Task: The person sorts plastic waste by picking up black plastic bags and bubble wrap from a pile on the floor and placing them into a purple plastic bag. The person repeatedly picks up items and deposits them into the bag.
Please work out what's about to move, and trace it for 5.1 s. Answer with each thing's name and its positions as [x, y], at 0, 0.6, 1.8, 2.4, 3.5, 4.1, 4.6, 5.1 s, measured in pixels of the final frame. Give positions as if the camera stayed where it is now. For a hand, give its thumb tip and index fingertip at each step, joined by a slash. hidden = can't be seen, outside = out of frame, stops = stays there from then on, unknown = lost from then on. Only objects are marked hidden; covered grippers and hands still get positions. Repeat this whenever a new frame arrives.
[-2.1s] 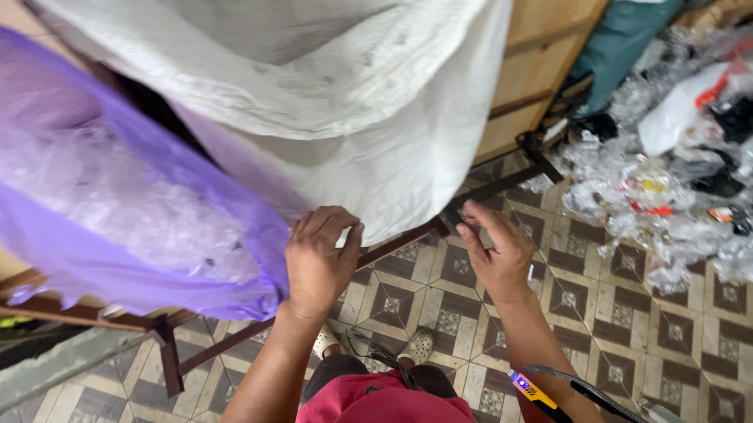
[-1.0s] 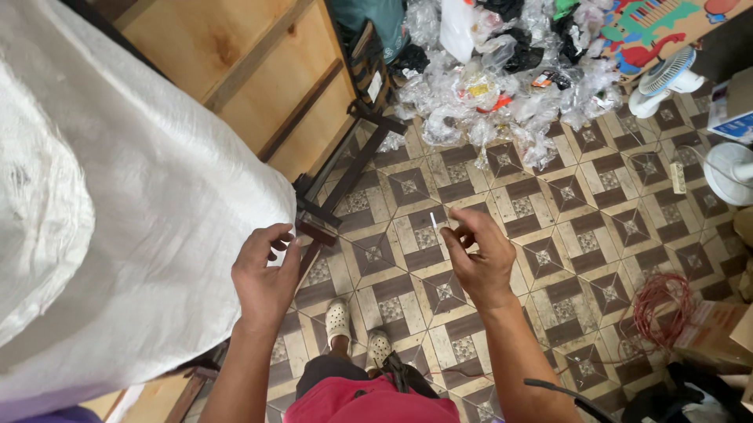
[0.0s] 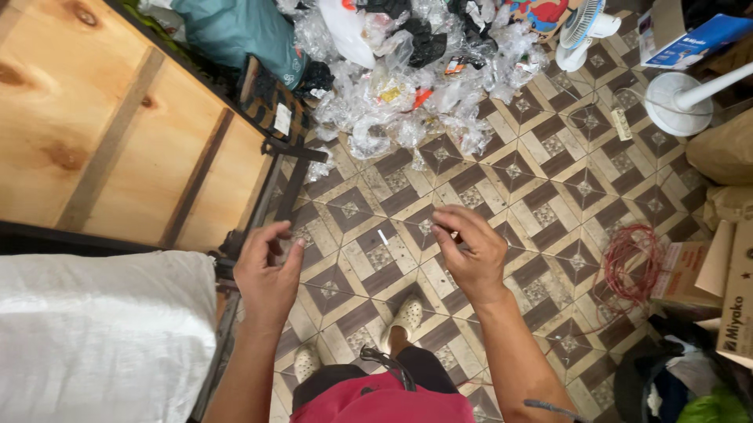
left hand: [301, 242]/[287, 225] [375, 126]/[367, 115] outside outside outside [464, 38]/[464, 35] [435, 82]/[432, 79] [441, 87]/[437, 84]
right hand: [433, 227]/[437, 212] [490, 117]/[492, 102] outside outside outside [486, 42]/[483, 28] [453, 115]/[442, 102] [456, 122]/[451, 118]

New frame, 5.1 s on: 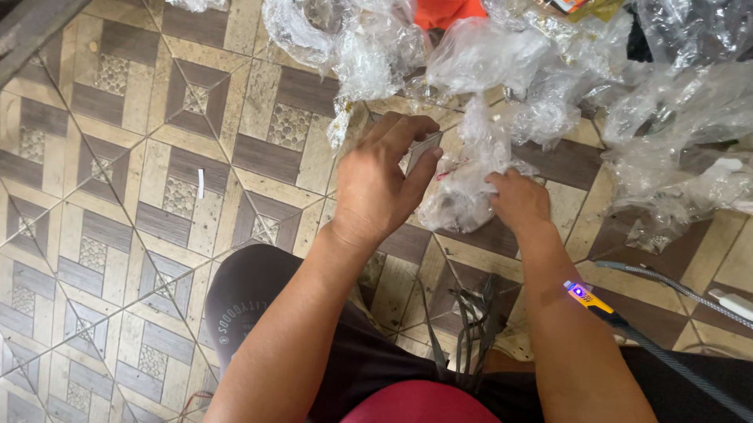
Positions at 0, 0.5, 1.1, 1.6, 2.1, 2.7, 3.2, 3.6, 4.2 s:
small clear plastic wad: [492, 179] [427, 147] [401, 143] [464, 142] [523, 182] [537, 187] [545, 202] [579, 259] hidden
larger bunch of crumpled clear plastic: [459, 197] [459, 197] [459, 197] [495, 184] [543, 228] [555, 221] [546, 231] [601, 274] hidden
left hand: [434, 153]/[431, 129] [463, 162]/[448, 105] [422, 138]/[410, 107] [483, 143]/[481, 108] [534, 180]/[539, 151] [550, 184]/[560, 155] [554, 204]/[566, 174] [583, 306]/[616, 142] unknown
right hand: [487, 199]/[487, 177] [450, 161]/[433, 133] [486, 227]/[474, 165] [503, 203]/[530, 160] [552, 238]/[570, 222] [545, 232]/[563, 229] [534, 244]/[543, 244] [612, 263]/[613, 227] unknown

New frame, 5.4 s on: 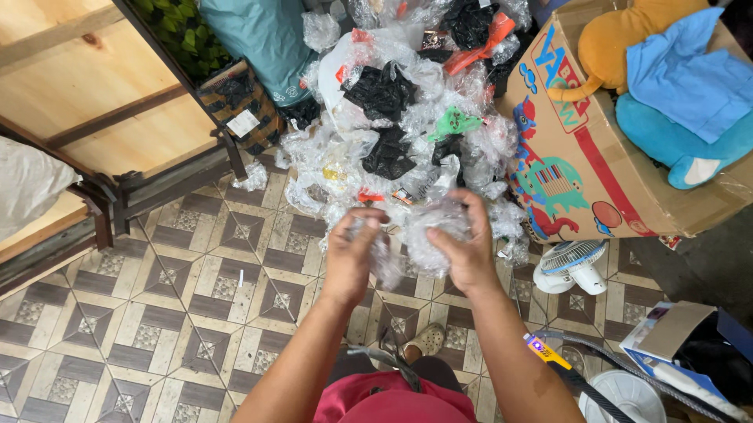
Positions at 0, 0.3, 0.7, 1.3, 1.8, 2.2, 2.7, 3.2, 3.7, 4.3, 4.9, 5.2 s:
small clear plastic wad: [379, 253] [379, 237] [338, 232] [310, 250] [304, 268] [247, 286] [88, 284] [60, 276] outside outside outside outside
larger bunch of crumpled clear plastic: [433, 233] [408, 257] [425, 243] [399, 267] [416, 261] [430, 255] [310, 243] [234, 203] [158, 129] [14, 152] outside outside
left hand: [377, 221]/[380, 217] [381, 227]/[379, 205] [349, 224]/[344, 202] [310, 237]/[311, 226] [322, 270]/[292, 238] [256, 289]/[224, 256] [119, 286]/[50, 247] [69, 272]/[34, 243] [16, 239]/outside outside outside outside
right hand: [430, 234]/[446, 198] [401, 261]/[403, 220] [415, 242]/[431, 189] [387, 270]/[383, 241] [414, 265]/[438, 214] [419, 253]/[448, 201] [302, 243]/[311, 195] [240, 204]/[212, 160] [166, 150]/[134, 88] [26, 163]/[3, 101] outside outside

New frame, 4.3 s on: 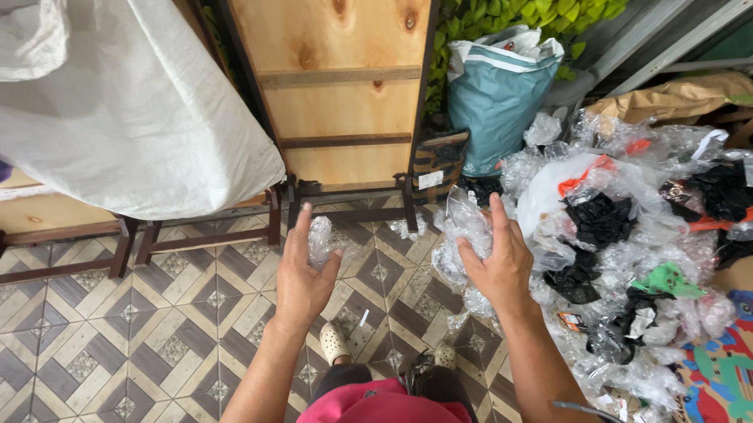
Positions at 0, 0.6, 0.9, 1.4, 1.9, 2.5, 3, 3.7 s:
small clear plastic wad: [322, 242] [240, 221] [195, 223] [48, 212] outside outside outside outside
larger bunch of crumpled clear plastic: [466, 229] [387, 191] [339, 174] [199, 169] [138, 153] [87, 134] [6, 161] outside
left hand: [336, 251]/[309, 209] [249, 225]/[227, 189] [211, 225]/[190, 195] [66, 217]/[16, 180] [2, 204]/outside outside outside outside
right hand: [462, 238]/[496, 194] [383, 197]/[402, 150] [342, 182]/[337, 142] [199, 177]/[211, 127] [140, 160]/[142, 107] [85, 145]/[106, 94] [32, 166]/outside outside

